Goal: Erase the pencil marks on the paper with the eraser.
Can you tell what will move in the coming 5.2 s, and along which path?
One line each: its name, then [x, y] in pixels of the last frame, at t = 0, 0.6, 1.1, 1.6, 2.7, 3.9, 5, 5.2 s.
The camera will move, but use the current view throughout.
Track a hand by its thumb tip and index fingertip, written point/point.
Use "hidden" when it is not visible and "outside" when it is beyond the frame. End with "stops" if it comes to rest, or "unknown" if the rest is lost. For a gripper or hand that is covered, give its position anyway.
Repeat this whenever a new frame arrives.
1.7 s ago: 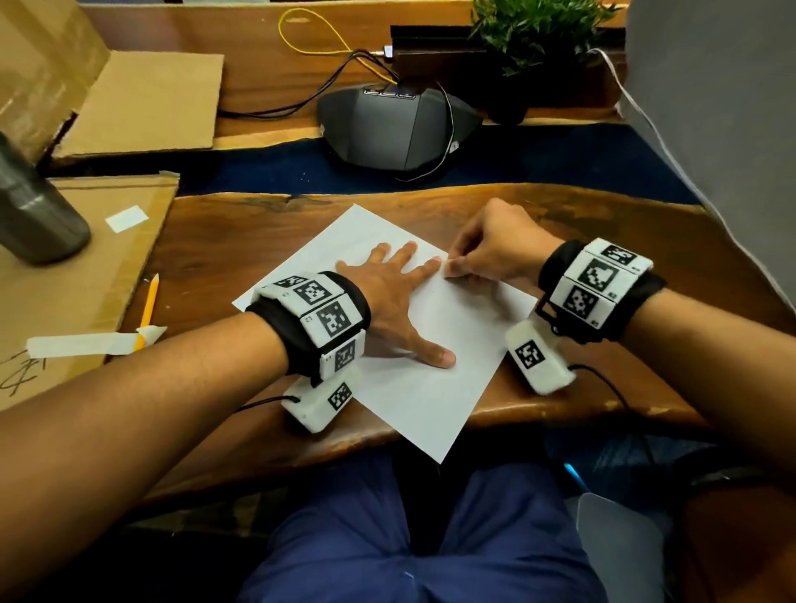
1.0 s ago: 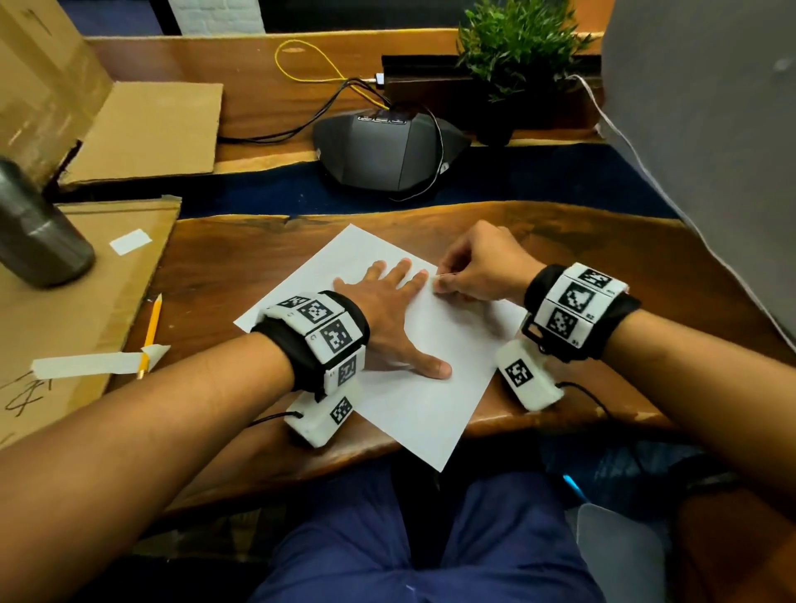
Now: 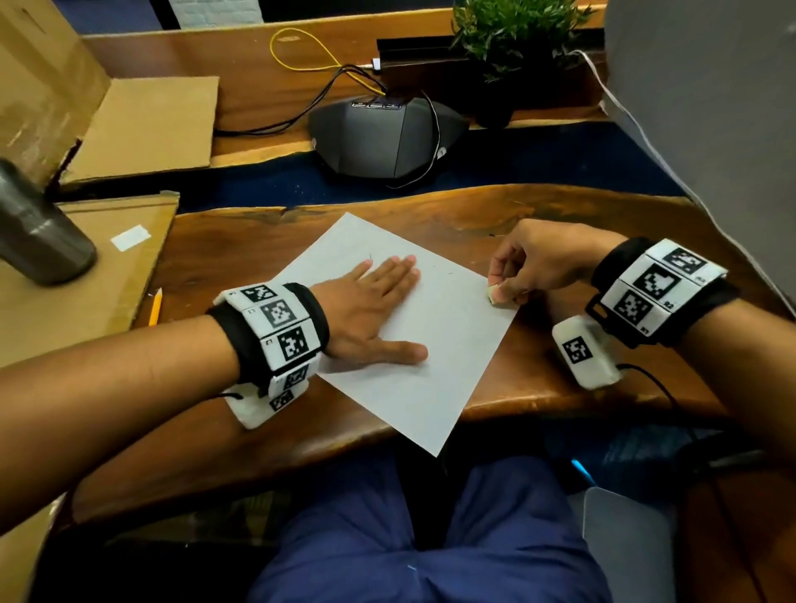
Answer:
white sheet of paper: [383, 322] [383, 322] [383, 322] [383, 322] [391, 321] [421, 312] stops
small white eraser: [493, 296] [493, 295] [493, 296] [492, 292] [428, 321] [430, 329] [418, 363] [430, 308]
left hand: [425, 358]/[423, 272] [476, 370]/[489, 275] [414, 361]/[402, 264] [374, 380]/[410, 275] [379, 381]/[417, 280] [397, 373]/[437, 276] [389, 380]/[420, 260] [390, 380]/[422, 262]
right hand: [490, 297]/[494, 294] [491, 296]/[496, 292] [490, 297]/[496, 295] [485, 293]/[491, 290] [426, 321]/[434, 314] [425, 327]/[433, 322] [419, 361]/[426, 355] [426, 308]/[433, 304]

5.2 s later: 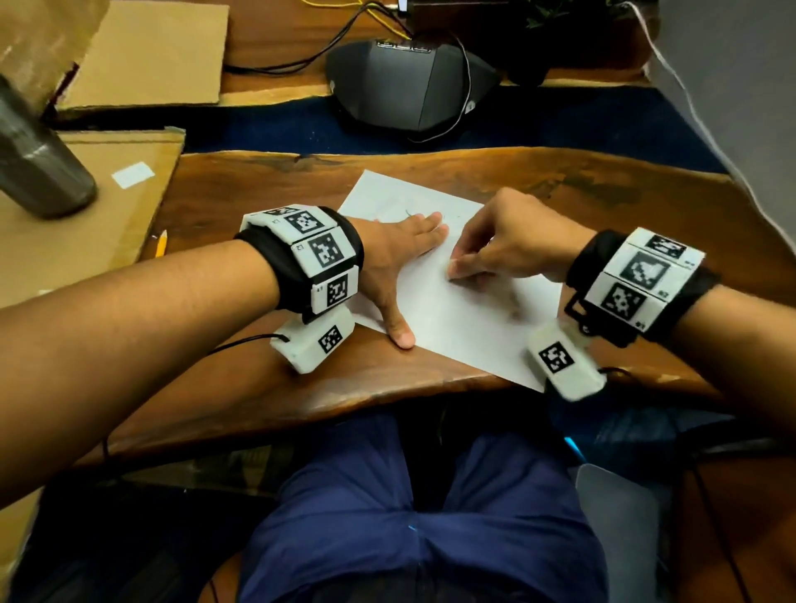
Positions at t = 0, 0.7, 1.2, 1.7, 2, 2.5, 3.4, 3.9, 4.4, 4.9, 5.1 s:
small white eraser: [451, 271] [449, 266] [428, 315] [430, 292] [417, 316] [483, 248] [500, 261] [502, 260] [481, 247] [462, 251] [456, 273]
left hand: [405, 342]/[444, 222] [406, 343]/[444, 221] [407, 340]/[443, 220] [408, 344]/[445, 223] [408, 343]/[444, 225] [406, 339]/[445, 224] [445, 382]/[480, 318] [463, 392]/[493, 318] [433, 334]/[448, 222] [433, 334]/[443, 218] [434, 332]/[443, 217]
right hand: [447, 271]/[455, 267] [445, 268]/[453, 263] [428, 314]/[437, 307] [428, 294]/[436, 285] [417, 318]/[423, 308] [476, 253]/[485, 252] [494, 264]/[502, 261] [493, 265]/[503, 259] [475, 248]/[482, 244] [457, 252]/[465, 247] [455, 274]/[461, 267]

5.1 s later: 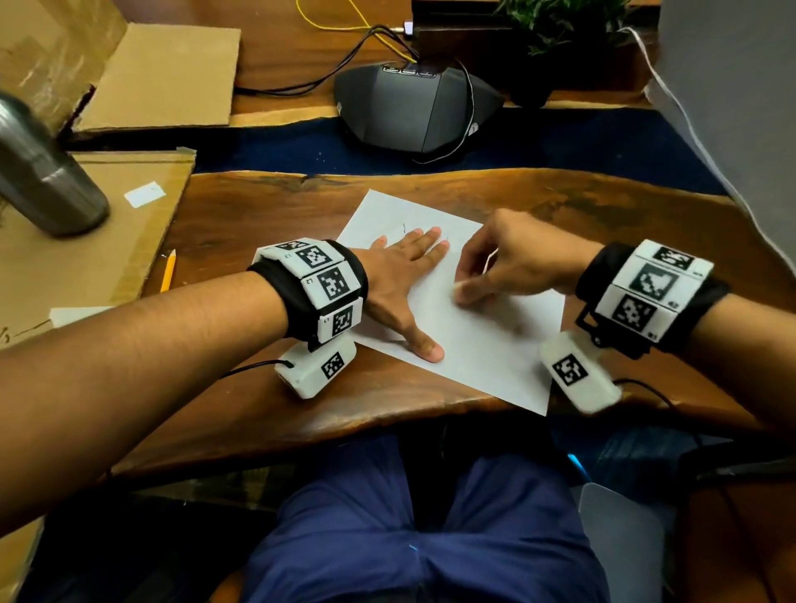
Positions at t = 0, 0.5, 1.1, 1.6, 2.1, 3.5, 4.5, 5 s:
white sheet of paper: [442, 293] [442, 293] [442, 293] [442, 293] [442, 293] [442, 292] [462, 288] [462, 288]
small white eraser: [458, 295] [472, 261] [460, 291] [467, 255] [450, 293] [502, 233] [521, 263] [518, 263]
left hand: [435, 354]/[445, 238] [433, 355]/[448, 240] [434, 355]/[447, 240] [435, 355]/[446, 241] [437, 354]/[446, 241] [436, 353]/[436, 235] [489, 382]/[515, 293] [439, 334]/[446, 240]
right hand: [456, 295]/[463, 288] [466, 264]/[472, 259] [457, 291]/[463, 285] [462, 259]/[470, 253] [448, 296]/[454, 287] [497, 239]/[508, 235] [514, 269]/[523, 264] [514, 267]/[523, 262]

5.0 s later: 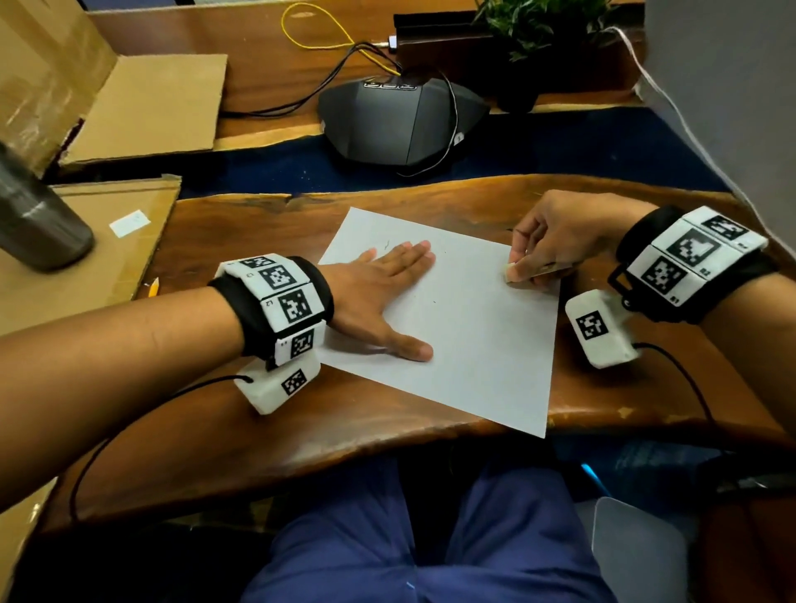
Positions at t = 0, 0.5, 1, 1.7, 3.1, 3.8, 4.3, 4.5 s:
small white eraser: [509, 275] [441, 297] [464, 262] [472, 266] [476, 277] [465, 286] [468, 264] [467, 261]
left hand: [427, 354]/[433, 254] [429, 355]/[433, 252] [436, 369]/[441, 260] [444, 393]/[445, 268] stops
right hand: [504, 278]/[514, 273] [438, 299]/[447, 291] [460, 264]/[470, 257] [468, 263]/[474, 262] [474, 277]/[481, 273] [462, 282]/[472, 278] [464, 267]/[473, 263] [463, 266]/[471, 261]

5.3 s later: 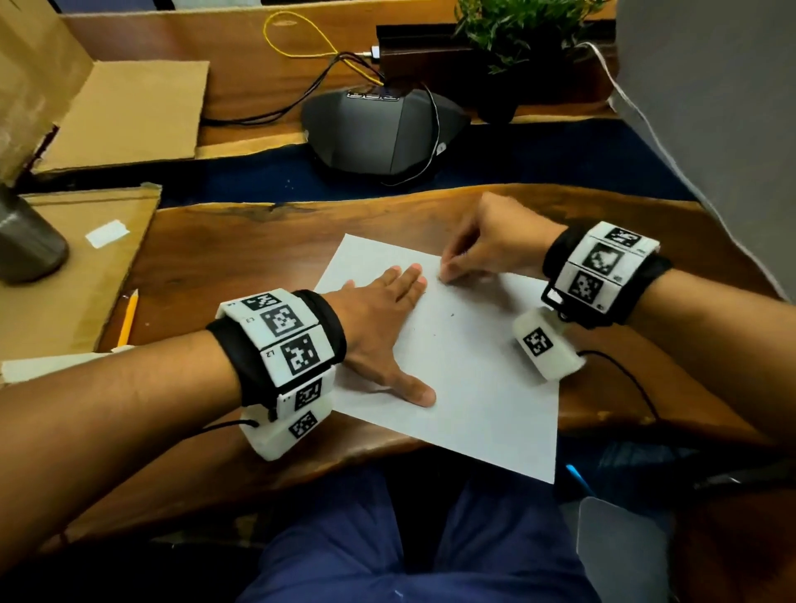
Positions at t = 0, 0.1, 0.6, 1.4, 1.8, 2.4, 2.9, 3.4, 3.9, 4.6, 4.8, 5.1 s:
white sheet of paper: [432, 346] [432, 346] [432, 346] [432, 346] [432, 346] [432, 346] [432, 346] [419, 344] [354, 338] stops
small white eraser: [443, 275] [442, 273] [476, 279] [504, 290] [505, 290] [466, 270] [439, 260] [455, 263] [436, 339] [427, 292] [426, 311] [428, 308]
left hand: [431, 401]/[424, 277] [430, 400]/[425, 276] [430, 400]/[427, 275] [452, 390]/[453, 292] [498, 341]/[482, 254] [411, 350]/[404, 249] [411, 352]/[412, 254] [400, 351]/[410, 253] [339, 298]/[408, 258] [402, 368]/[420, 271] [403, 369]/[421, 271] [403, 367]/[413, 265]
right hand: [441, 277]/[444, 269] [439, 274]/[444, 266] [472, 280]/[477, 281] [501, 291]/[506, 289] [500, 292]/[504, 288] [464, 272]/[470, 269] [435, 262]/[445, 261] [452, 266]/[460, 261] [430, 342]/[432, 331] [421, 296]/[425, 289] [420, 313]/[421, 306] [421, 308]/[422, 301]

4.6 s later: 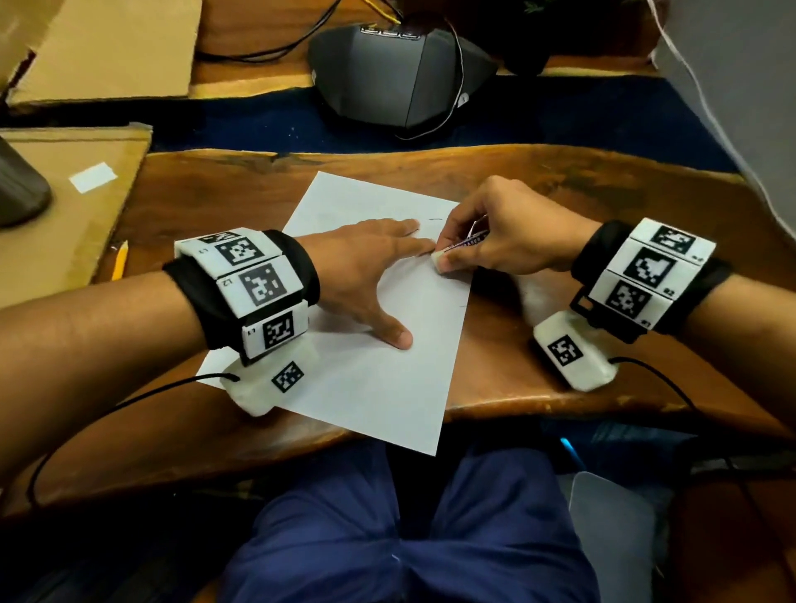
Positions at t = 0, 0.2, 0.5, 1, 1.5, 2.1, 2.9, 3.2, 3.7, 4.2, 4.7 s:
white sheet of paper: [352, 305] [353, 305] [353, 305] [353, 305] [392, 316] [449, 322] stops
small white eraser: [440, 260] [439, 280] [441, 277] [435, 280] [461, 257] [456, 230] [438, 262] [436, 261] [444, 246] [456, 236] [452, 291]
left hand: [411, 340]/[434, 236] [412, 341]/[434, 236] [411, 339]/[427, 229] [410, 339]/[420, 229] [438, 340]/[414, 231] [399, 316]/[424, 219] [402, 317]/[427, 219] [398, 316]/[431, 219] [401, 317]/[430, 218] [402, 319]/[443, 226] [399, 319]/[441, 225]
right hand: [434, 263]/[438, 256] [432, 281]/[434, 275] [434, 277]/[435, 269] [430, 281]/[432, 273] [457, 256]/[461, 250] [452, 229]/[464, 224] [437, 259]/[442, 252] [436, 260]/[441, 253] [442, 248]/[451, 242] [451, 240]/[457, 232] [453, 290]/[457, 281]

